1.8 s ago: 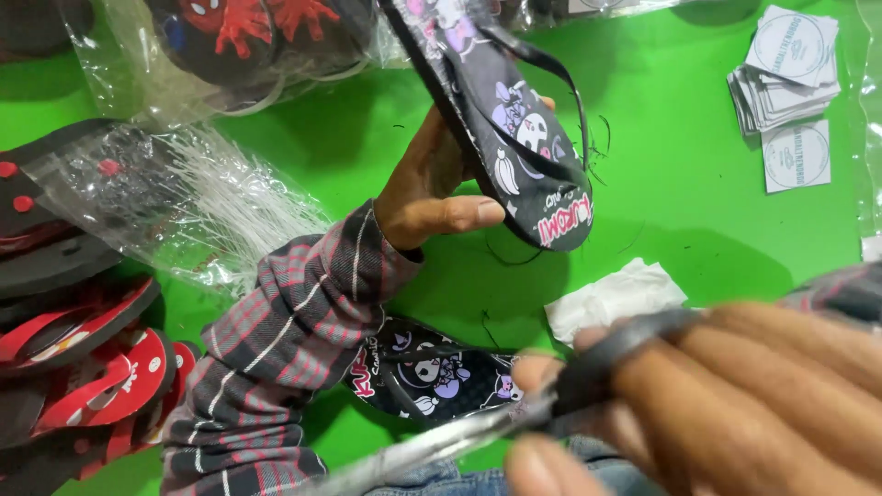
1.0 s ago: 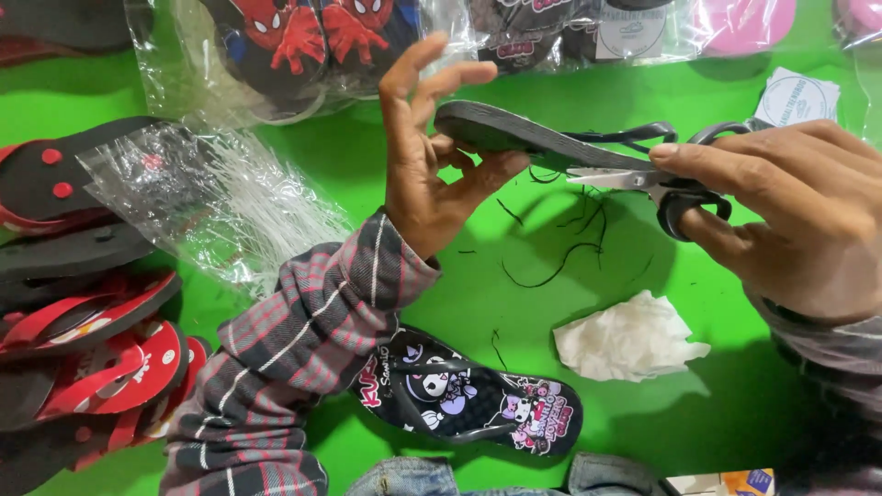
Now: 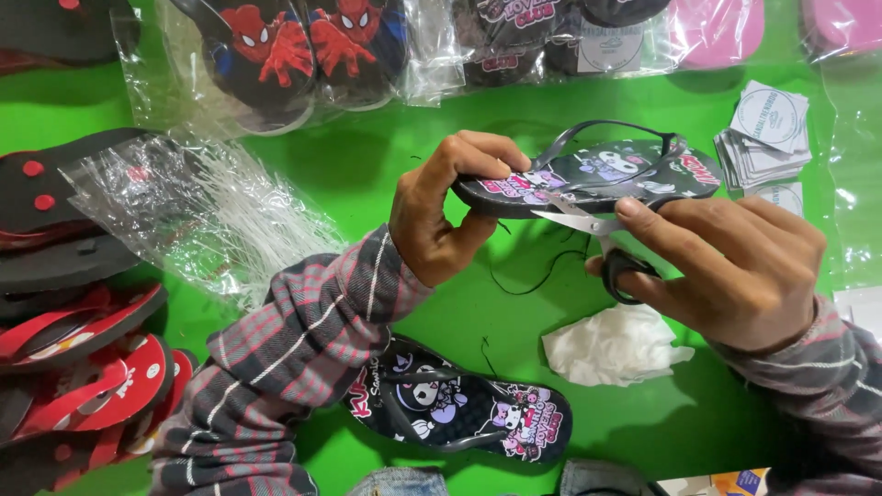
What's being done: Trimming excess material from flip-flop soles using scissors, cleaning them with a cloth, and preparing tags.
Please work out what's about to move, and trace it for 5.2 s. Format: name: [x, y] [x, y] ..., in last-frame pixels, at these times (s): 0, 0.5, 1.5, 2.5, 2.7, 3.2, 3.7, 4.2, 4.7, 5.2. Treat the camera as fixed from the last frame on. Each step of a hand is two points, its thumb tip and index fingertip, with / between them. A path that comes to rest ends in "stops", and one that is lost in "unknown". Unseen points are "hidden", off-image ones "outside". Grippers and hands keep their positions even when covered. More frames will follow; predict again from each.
black Kuromi flip-flop: [590, 179] [592, 185] [574, 153] [573, 191] [574, 193] [578, 200] [585, 204] stops
black-handled scissors: [609, 231] [610, 233] [604, 228] [593, 242] [593, 242] [589, 245] [585, 249] stops
left hand: [500, 193]/[500, 177] [499, 193]/[499, 176] [492, 179]/[490, 166] [483, 188]/[500, 170] [485, 189]/[501, 171] [490, 195]/[508, 178] [492, 205]/[516, 188] [487, 204]/[511, 187] [495, 205]/[516, 193] [501, 206]/[520, 200]
right hand: [602, 264]/[626, 211] [615, 260]/[628, 218] [599, 255]/[613, 204] [602, 260]/[596, 221] [600, 256]/[596, 220] [596, 261]/[591, 226] stops

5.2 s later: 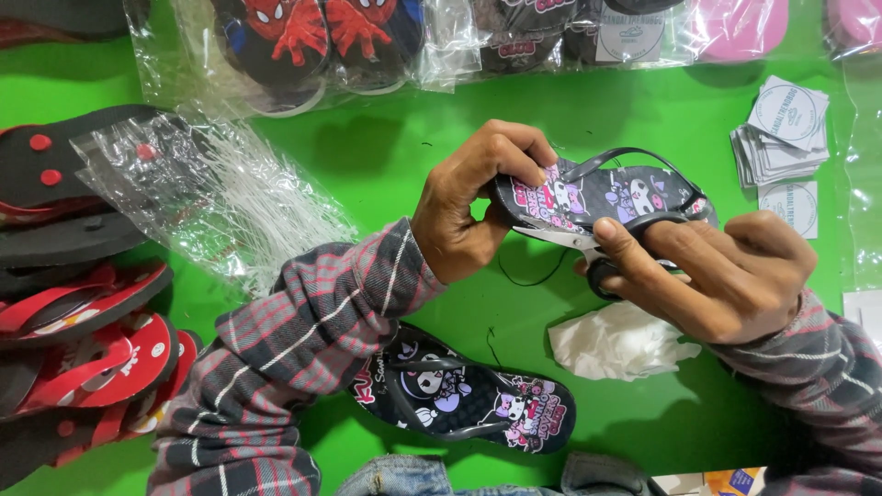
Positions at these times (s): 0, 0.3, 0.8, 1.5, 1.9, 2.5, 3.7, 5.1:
black Kuromi flip-flop: [604, 197] [603, 197] [606, 197] [606, 198] [607, 197] [608, 197] [555, 146] [500, 161]
black-handled scissors: [597, 245] [598, 247] [599, 254] [602, 253] [603, 255] [604, 257] [681, 200] [624, 247]
left hand: [514, 195]/[535, 188] [504, 202]/[538, 188] [517, 198]/[544, 195] [510, 204]/[541, 195] [512, 200]/[543, 195] [511, 203]/[544, 194] [461, 132]/[446, 77] [559, 242]/[545, 142]
right hand: [604, 266]/[603, 220] [600, 271]/[601, 222] [600, 285]/[604, 232] [594, 287]/[609, 225] [600, 288]/[607, 230] [602, 280]/[607, 234] [681, 201]/[704, 174] [613, 272]/[637, 230]

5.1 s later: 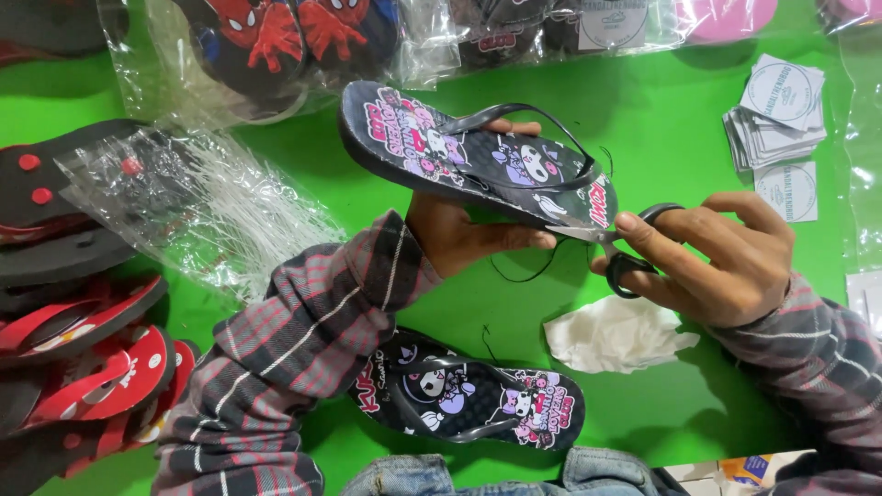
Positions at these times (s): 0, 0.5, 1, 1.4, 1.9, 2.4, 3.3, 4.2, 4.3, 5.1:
black Kuromi flip-flop: [480, 158] [482, 160] [488, 168] [486, 165] [496, 175] [501, 181] [510, 194] [517, 201] [516, 200] [402, 126]
black-handled scissors: [613, 240] [612, 245] [604, 249] [606, 249] [605, 256] [604, 260] [603, 269] [599, 273] [599, 273] [661, 175]
left hand: [543, 239]/[525, 137] [546, 245]/[526, 139] [551, 248]/[531, 145] [552, 254]/[535, 151] [557, 263]/[541, 168] [562, 273]/[549, 169] [564, 282]/[553, 178] [563, 290]/[547, 174] [567, 288]/[551, 175] [488, 195]/[471, 101]
right hand: [603, 266]/[625, 222] [605, 271]/[622, 228] [603, 278]/[618, 233] [601, 268]/[617, 233] [611, 279]/[616, 235] [611, 285]/[618, 236] [610, 297]/[616, 244] [609, 300]/[614, 244] [613, 298]/[613, 247] [663, 198]/[689, 151]

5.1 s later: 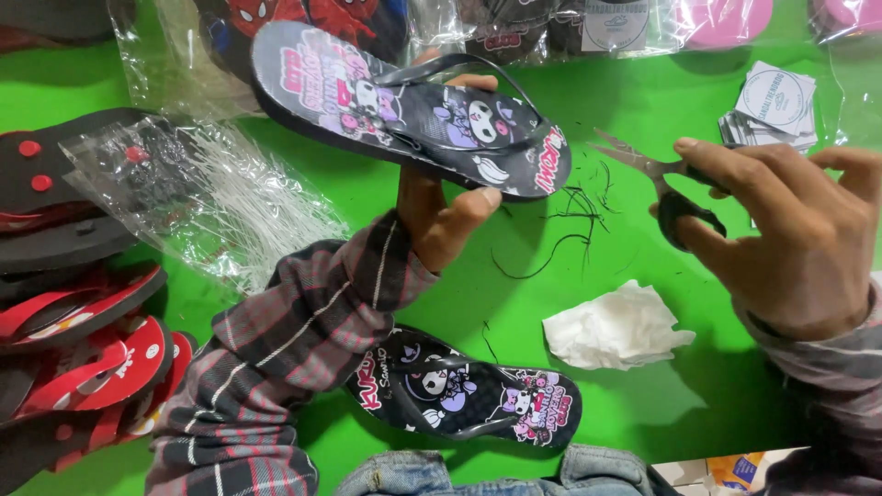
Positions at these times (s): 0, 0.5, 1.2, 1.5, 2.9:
black Kuromi flip-flop: [413, 117] [459, 95] [535, 115] [567, 153] [329, 117]
black-handled scissors: [661, 174] [656, 166] [662, 183] [670, 200] [670, 200]
crumpled white cloth: [616, 328] [616, 328] [616, 328] [616, 328] [341, 163]
left hand: [496, 187]/[482, 94] [445, 163]/[481, 91] [474, 122]/[492, 69] [513, 124]/[539, 95] [199, 168]/[238, 164]
right hand: [662, 197]/[689, 150] [672, 208]/[686, 148] [683, 221]/[683, 158] [696, 203]/[717, 138] [401, 128]/[362, 121]

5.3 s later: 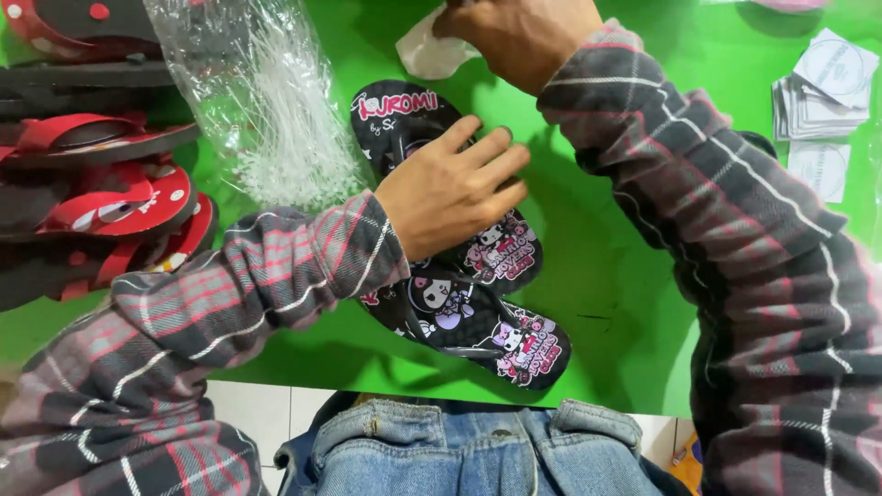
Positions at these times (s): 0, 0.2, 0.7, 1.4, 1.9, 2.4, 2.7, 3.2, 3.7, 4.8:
black Kuromi flip-flop: [441, 172] [441, 172] [441, 172] [448, 180] [582, 129] [561, 131] [514, 133] [510, 108] stops
black Kuromi flip-flop: [462, 314] [457, 305] [446, 328] [363, 291] [441, 259] [436, 145] [428, 139] [420, 108] stops
crumpled white cloth: [436, 48] [515, 73] [617, 271] [496, 211] [627, 151] [594, 159] [532, 158] [660, 28] [607, 277] [674, 68]
left hand: [510, 182]/[502, 186] [493, 365]/[528, 277] [465, 376]/[498, 319] [389, 352]/[354, 245] [481, 331]/[499, 314] [444, 188]/[426, 105] [423, 165]/[404, 93] [506, 255]/[539, 151] [536, 254]/[539, 172] [663, 129]/[657, 128]
right hand: [473, 24]/[439, 21] [554, 65]/[523, 62] [659, 292]/[622, 256] [522, 201]/[498, 189] [636, 159]/[621, 125] [603, 168]/[599, 131] [552, 163]/[538, 130] [675, 36]/[684, 20] [642, 295]/[608, 272] [692, 121]/[679, 77]

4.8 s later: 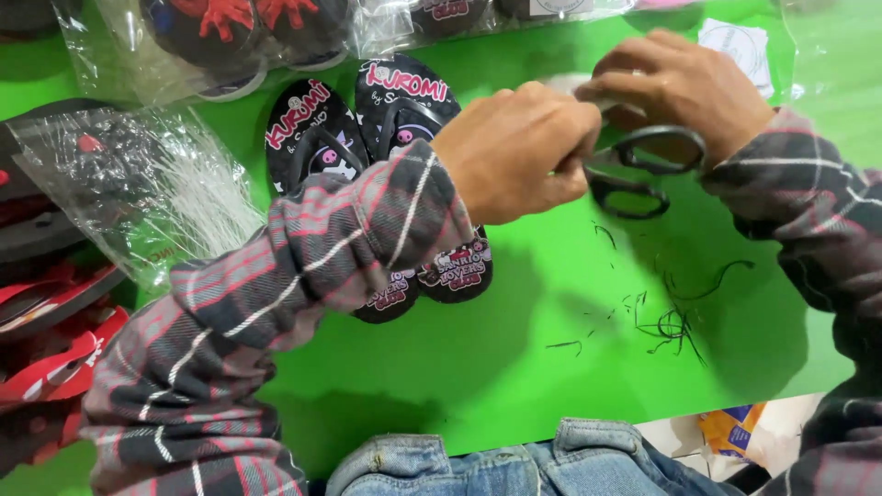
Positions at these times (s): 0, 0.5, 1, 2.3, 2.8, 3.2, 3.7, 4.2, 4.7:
black-handled scissors: [606, 165] [592, 97] [610, 97] [604, 113] [588, 105] stops
crumpled white cloth: [576, 90] [641, 284] [548, 303] [717, 404] [686, 422] [624, 209] [558, 239] hidden hidden
clear bag of white tag fasteners: [145, 193] [145, 193] [145, 193] [145, 193] [145, 193] [145, 193] [145, 193] [199, 268] [196, 265]
left hand: [573, 161]/[567, 162] [569, 78]/[564, 90] [543, 98]/[567, 102] [568, 183]/[593, 160] [388, 301]/[382, 257] [170, 209]/[18, 189] [113, 231]/[120, 241] [147, 306]/[153, 295] [77, 254]/[85, 256]
right hand: [613, 127]/[588, 90] [700, 298]/[658, 274] [573, 295]/[552, 292] [758, 408]/[726, 399] [714, 398]/[688, 406] [638, 215]/[605, 163] [372, 170]/[346, 140] [226, 161]/[187, 166] [317, 164]/[245, 154]

